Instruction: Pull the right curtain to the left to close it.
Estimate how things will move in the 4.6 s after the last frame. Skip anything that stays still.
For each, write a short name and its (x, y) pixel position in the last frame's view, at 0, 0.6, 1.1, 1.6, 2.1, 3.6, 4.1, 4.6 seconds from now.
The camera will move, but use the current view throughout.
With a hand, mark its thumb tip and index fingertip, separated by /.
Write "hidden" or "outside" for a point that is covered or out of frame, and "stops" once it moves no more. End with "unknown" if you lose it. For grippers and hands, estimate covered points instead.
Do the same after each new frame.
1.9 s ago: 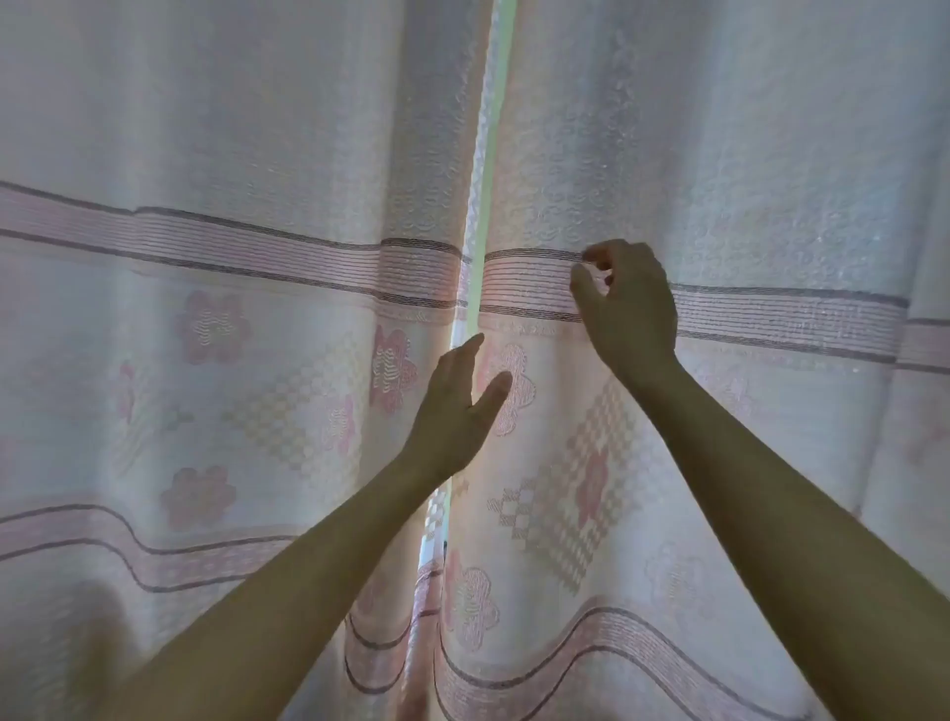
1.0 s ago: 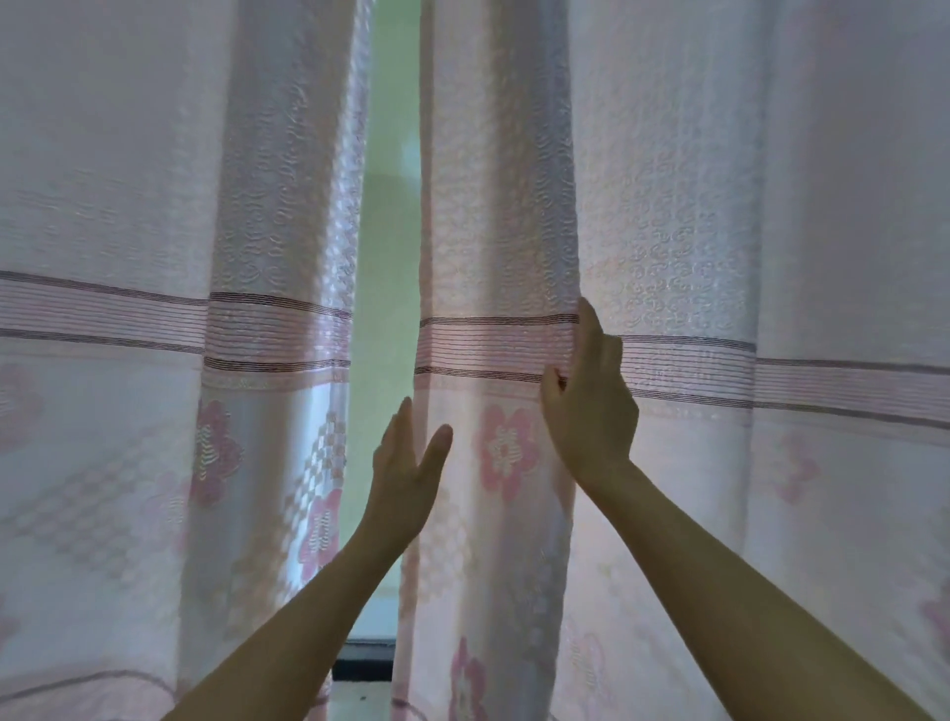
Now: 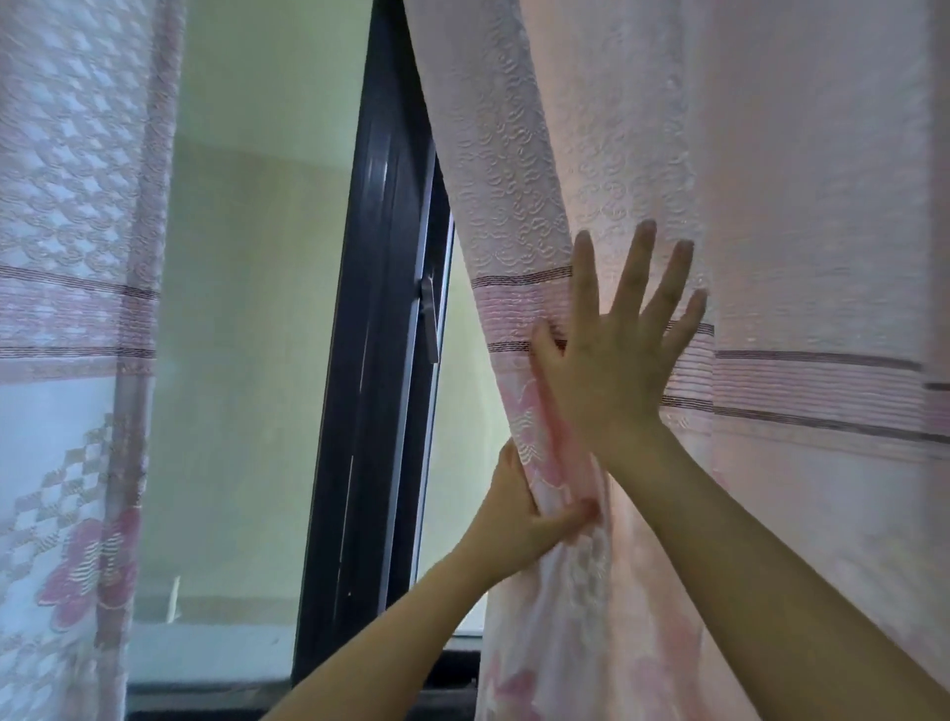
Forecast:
pink floral curtain: (698, 364) (756, 364) (900, 410) outside outside outside outside outside
left hand: (603, 496)/(560, 427) (646, 440)/(556, 380) (791, 506)/(716, 442) (928, 521)/(869, 464) outside/(841, 325) outside/(902, 337) outside outside
right hand: (530, 318)/(594, 232) (675, 345)/(690, 366) (842, 355)/(863, 365) outside outside outside outside outside

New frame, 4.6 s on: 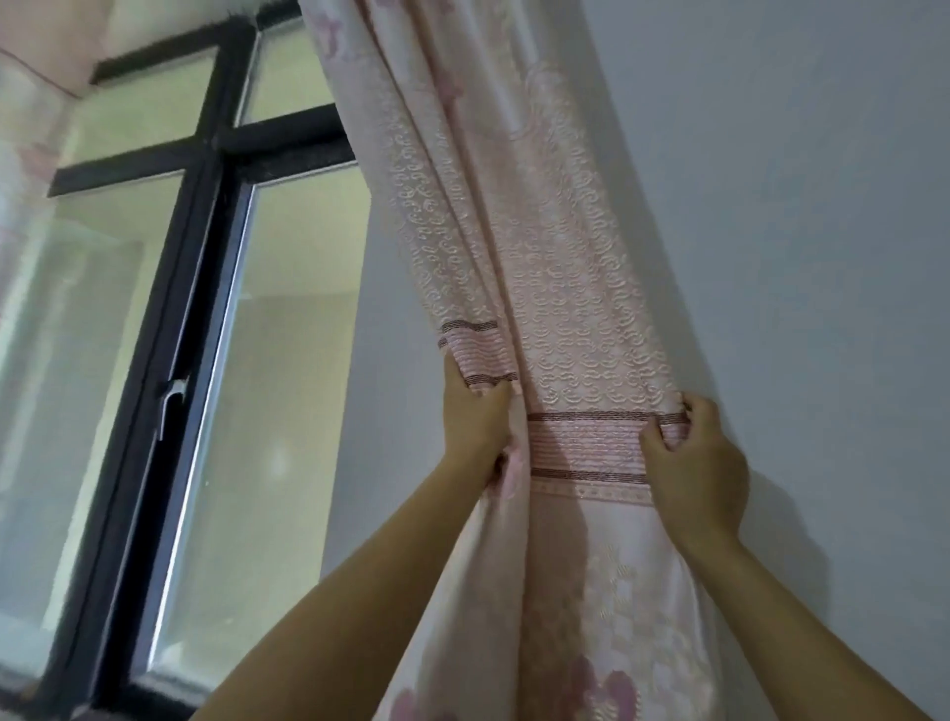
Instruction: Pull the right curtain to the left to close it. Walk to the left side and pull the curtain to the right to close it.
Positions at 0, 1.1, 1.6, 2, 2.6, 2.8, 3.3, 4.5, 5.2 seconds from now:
pink floral curtain: (549, 401) (937, 420) (737, 460) (603, 521) outside outside outside stops
left hand: (501, 386)/(487, 350) (830, 417)/(795, 358) (716, 483)/(626, 413) (620, 595)/(591, 559) outside outside outside unknown
right hand: (652, 416)/(669, 395) outside (880, 384)/(871, 364) (692, 521)/(716, 448) outside outside outside unknown

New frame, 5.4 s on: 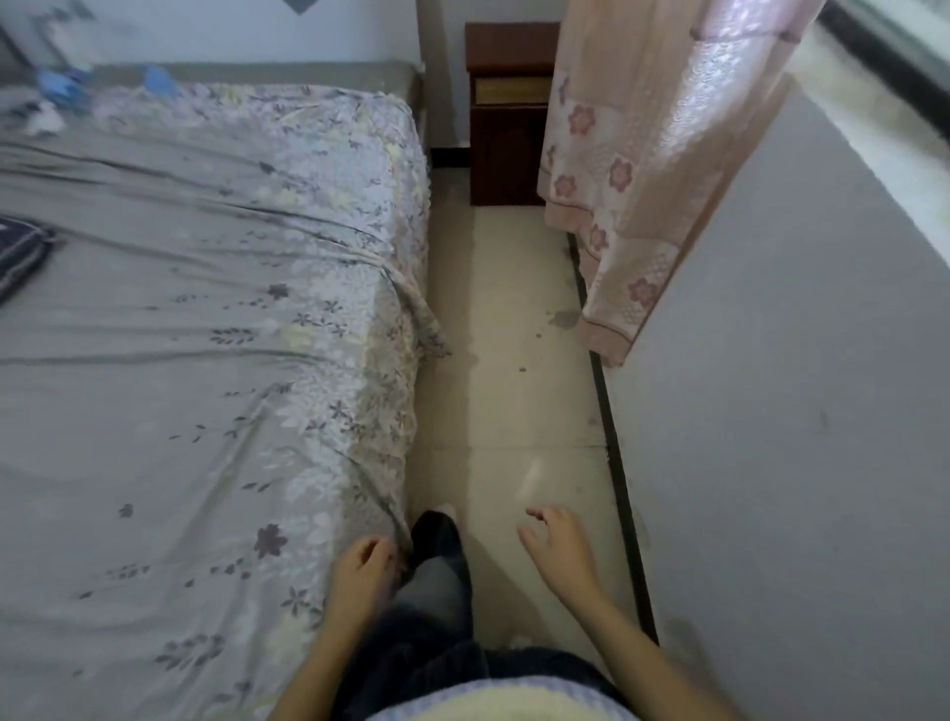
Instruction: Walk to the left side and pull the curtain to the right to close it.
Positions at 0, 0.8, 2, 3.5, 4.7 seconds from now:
pink floral curtain: (653, 156) (653, 156) (653, 156) outside outside
left hand: (389, 542)/(403, 555) (461, 262)/(469, 266) outside outside outside
right hand: (520, 519)/(526, 503) (555, 281)/(565, 277) outside outside outside

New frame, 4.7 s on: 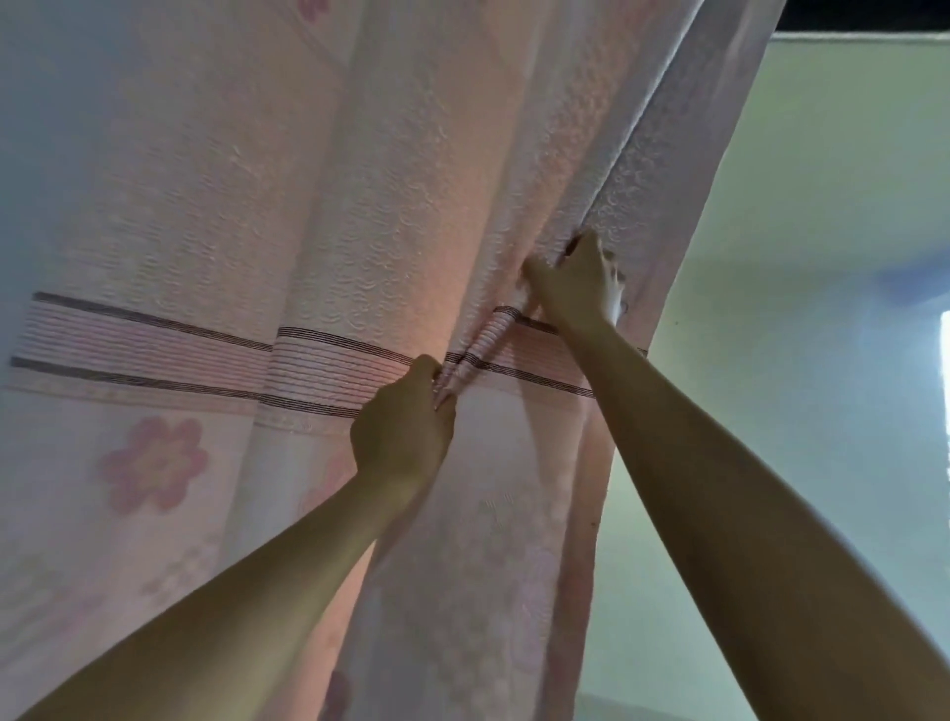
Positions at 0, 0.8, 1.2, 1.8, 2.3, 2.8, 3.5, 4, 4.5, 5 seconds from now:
pink floral curtain: (371, 342) (277, 290) (239, 310) (172, 267) (132, 255) (77, 299) outside outside outside (57, 296)
left hand: (449, 386)/(436, 372) (170, 342)/(181, 328) (104, 381)/(34, 317) (163, 290)/(70, 217) (50, 271)/(24, 289) outside outside outside outside outside
right hand: (524, 256)/(569, 244) (356, 251)/(383, 238) (318, 264)/(329, 257) (213, 202)/(206, 212) (144, 217)/(135, 229) (141, 221)/(171, 224) outside outside outside outside/(63, 237)

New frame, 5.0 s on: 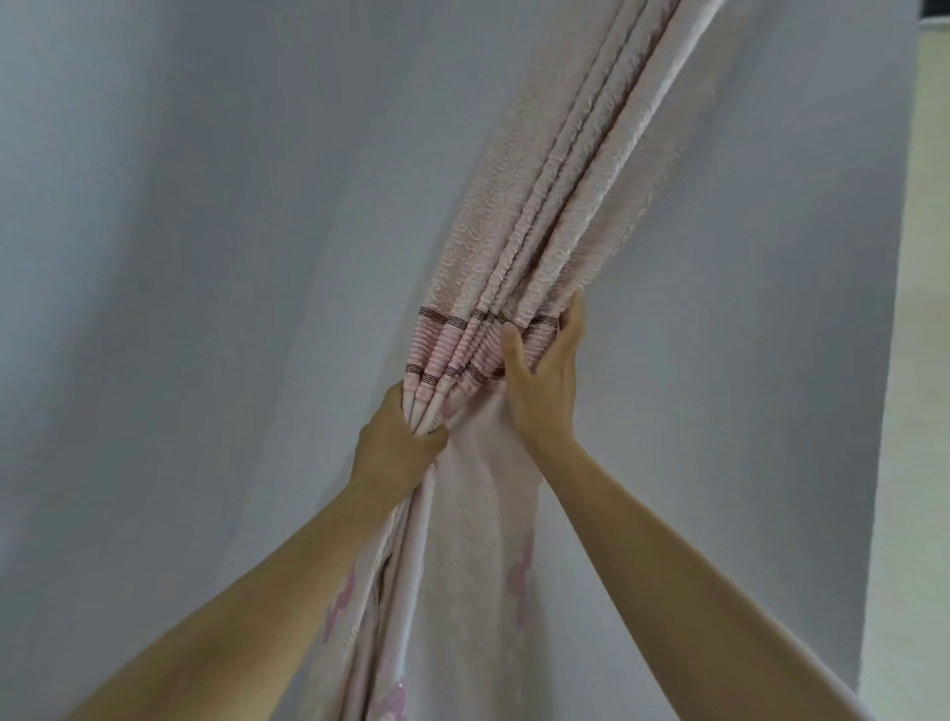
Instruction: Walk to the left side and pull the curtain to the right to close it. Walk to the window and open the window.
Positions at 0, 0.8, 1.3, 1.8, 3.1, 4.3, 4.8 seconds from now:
pink floral curtain: (482, 349) (403, 415) (510, 625) outside outside hidden hidden
left hand: (444, 422)/(428, 379) (336, 486)/(314, 473) (479, 683)/(448, 652) outside unknown
right hand: (501, 322)/(572, 291) (407, 380)/(456, 344) (565, 569)/(609, 528) outside unknown

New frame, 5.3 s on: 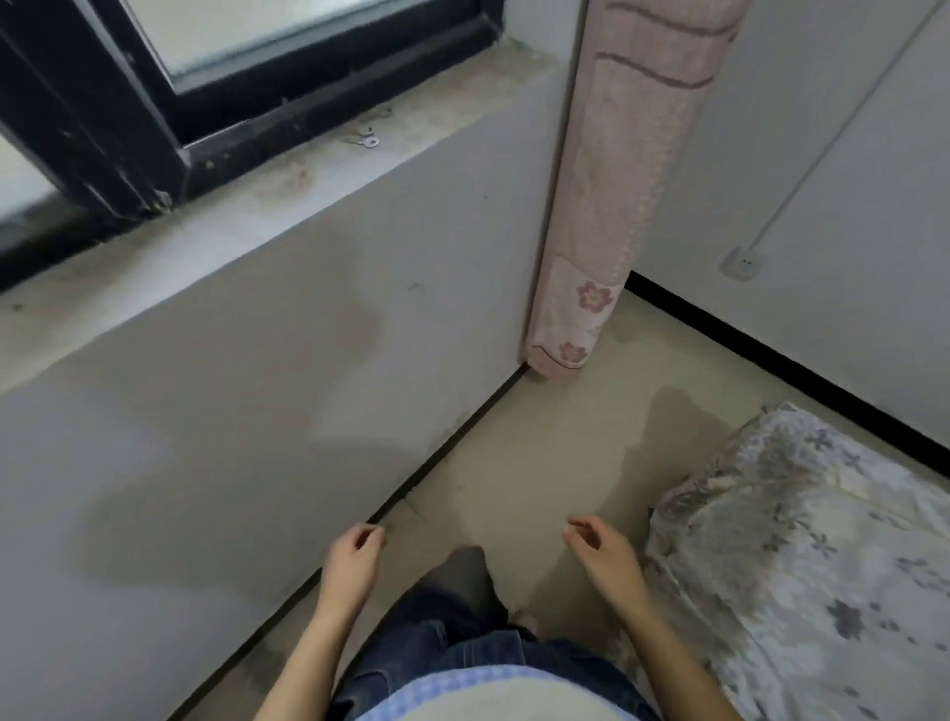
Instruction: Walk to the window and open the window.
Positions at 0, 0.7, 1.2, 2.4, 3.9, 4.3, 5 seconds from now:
black-framed window sash with handle: (282, 45) (282, 45) (282, 45) (282, 45) outside outside outside
left hand: (382, 527)/(394, 529) (352, 244)/(363, 244) outside unknown
right hand: (564, 530)/(564, 520) (464, 244)/(458, 237) outside unknown

